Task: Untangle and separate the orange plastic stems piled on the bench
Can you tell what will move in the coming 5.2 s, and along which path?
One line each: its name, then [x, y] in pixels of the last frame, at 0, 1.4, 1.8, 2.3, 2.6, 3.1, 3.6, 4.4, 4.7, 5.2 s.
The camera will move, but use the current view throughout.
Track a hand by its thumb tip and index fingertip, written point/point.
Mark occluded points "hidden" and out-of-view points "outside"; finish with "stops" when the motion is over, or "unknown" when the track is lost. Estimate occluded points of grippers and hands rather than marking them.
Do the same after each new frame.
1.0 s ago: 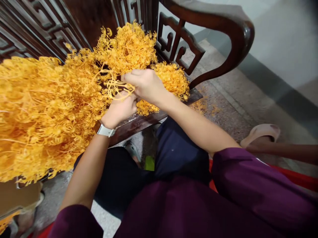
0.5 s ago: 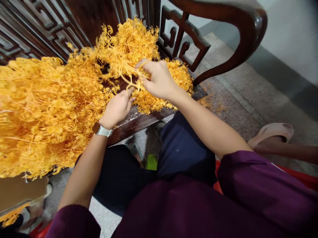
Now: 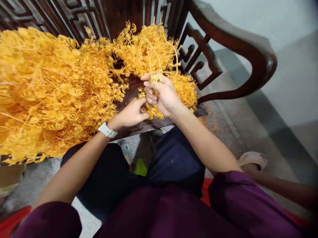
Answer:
orange branching plastic stem: [160, 63] [167, 36] [138, 71] [134, 82] [133, 73] [164, 56] [175, 52] [179, 54] [154, 84] [145, 89]
left hand: [148, 113]/[153, 106] [150, 87]/[137, 96] [142, 83]/[131, 90] [140, 92]/[128, 95] [128, 76]/[125, 84] [146, 96]/[145, 97] [148, 97]/[146, 92] [149, 87]/[144, 92] [145, 84]/[139, 87] [145, 87]/[137, 86]
right hand: [142, 82]/[145, 79] [149, 54]/[152, 67] [133, 91]/[140, 92] [135, 103]/[142, 102] [136, 90]/[145, 90] [158, 64]/[169, 72] [163, 60]/[174, 71] [166, 56]/[168, 66] [158, 64]/[163, 72] [141, 97]/[138, 79]

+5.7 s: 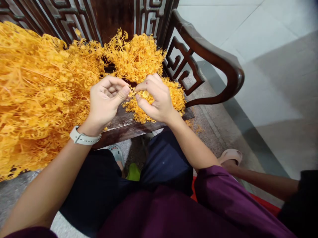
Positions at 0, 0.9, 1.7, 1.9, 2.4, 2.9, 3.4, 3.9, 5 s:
orange branching plastic stem: [135, 94] [141, 100] [164, 87] [173, 82] [198, 73] [168, 81] [145, 88] [134, 87] [130, 79]
left hand: [133, 86]/[126, 87] [139, 92]/[132, 95] [133, 95]/[130, 97] [135, 98]/[133, 96] [140, 107]/[142, 103] [148, 103]/[145, 93] [120, 83]/[117, 91] [101, 68]/[104, 77] [88, 65]/[96, 75]
right hand: [136, 97]/[132, 95] [130, 107]/[141, 103] [152, 79]/[162, 92] [161, 73]/[163, 83] [192, 66]/[166, 70] unknown

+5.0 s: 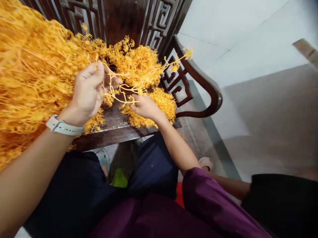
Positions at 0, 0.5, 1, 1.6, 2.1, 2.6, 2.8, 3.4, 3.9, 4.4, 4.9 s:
orange branching plastic stem: [137, 85] [139, 85] [133, 87] [139, 90] [129, 96] [131, 104] [131, 104] [133, 99] [133, 105] [130, 106] [123, 104]
left hand: [106, 64]/[108, 75] [114, 67]/[116, 79] [115, 71]/[118, 81] [123, 78]/[130, 89] [144, 95]/[139, 101] [136, 85]/[129, 92] [142, 88]/[134, 97] [141, 97]/[139, 99] [152, 106]/[138, 111] [148, 108]/[138, 109] [139, 101]/[131, 107]
right hand: [130, 105]/[132, 107] [139, 97]/[138, 97] [145, 86]/[149, 99] [153, 81]/[151, 94] [143, 94]/[146, 104] [143, 90]/[143, 91] [146, 88]/[143, 90] [148, 91]/[145, 93] [146, 92]/[144, 95] [149, 87]/[152, 91] [159, 96]/[151, 94]

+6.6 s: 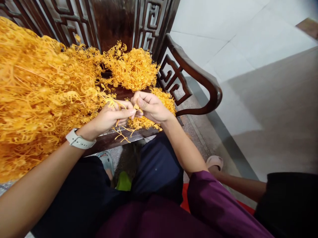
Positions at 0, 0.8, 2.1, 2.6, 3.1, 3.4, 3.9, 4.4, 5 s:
orange branching plastic stem: [119, 111] [113, 110] [120, 107] [121, 113] [122, 115] [113, 114] [115, 116] [117, 115] [121, 116]
left hand: [139, 112]/[131, 118] [126, 93]/[130, 98] [135, 96]/[132, 110] [130, 93]/[125, 101] [135, 101]/[126, 110] [118, 88]/[109, 96] [128, 98]/[127, 101] [132, 106]/[131, 111] [137, 104]/[130, 115]
right hand: [135, 101]/[138, 107] [147, 100]/[151, 100] [136, 94]/[141, 101] [129, 101]/[132, 100] [135, 110]/[134, 108] [143, 116]/[142, 112] [151, 106]/[146, 103] [139, 102]/[133, 97] [135, 96]/[139, 99]

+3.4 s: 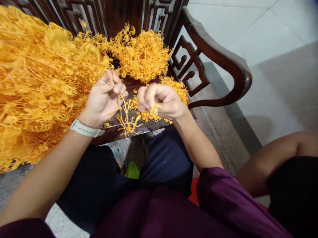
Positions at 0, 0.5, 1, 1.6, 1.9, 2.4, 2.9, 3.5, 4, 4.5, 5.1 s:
orange branching plastic stem: [121, 104] [123, 107] [125, 105] [129, 106] [132, 105] [134, 110] [125, 115] [130, 103] [128, 106] [128, 103] [130, 112]
left hand: [125, 75]/[116, 85] [137, 87]/[135, 91] [140, 96]/[139, 101] [146, 94]/[138, 106] [147, 102]/[146, 103] [145, 109]/[139, 110] [138, 108]/[132, 111] [142, 86]/[136, 89] [142, 90]/[137, 93] [139, 90]/[137, 93] [139, 97]/[140, 93]
right hand: [153, 105]/[151, 102] [160, 96]/[156, 94] [149, 91]/[142, 86] [144, 83]/[148, 88] [146, 82]/[149, 87] [149, 92]/[146, 95] [151, 86]/[149, 90] [156, 90]/[160, 93] [140, 98]/[139, 92] [143, 88]/[146, 86] [143, 82]/[146, 85]

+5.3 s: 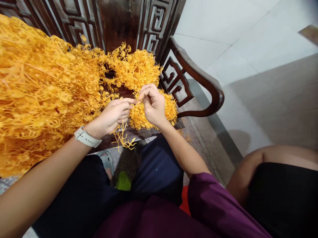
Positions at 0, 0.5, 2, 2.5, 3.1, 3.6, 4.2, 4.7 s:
orange branching plastic stem: [124, 124] [124, 116] [126, 119] [126, 118] [126, 115] [122, 113] [123, 113] [124, 117]
left hand: [135, 108]/[137, 103] [138, 100]/[134, 105] [140, 108]/[138, 107] [133, 103]/[130, 109] [138, 101]/[132, 101] [136, 100]/[127, 99] [137, 99]/[130, 100] [135, 105]/[131, 108]
right hand: [141, 94]/[140, 100] [136, 95]/[134, 93] [139, 99]/[138, 101] [146, 88]/[147, 95] [150, 96]/[155, 97] [147, 95]/[149, 97] [141, 90]/[141, 97] [137, 97]/[139, 101]

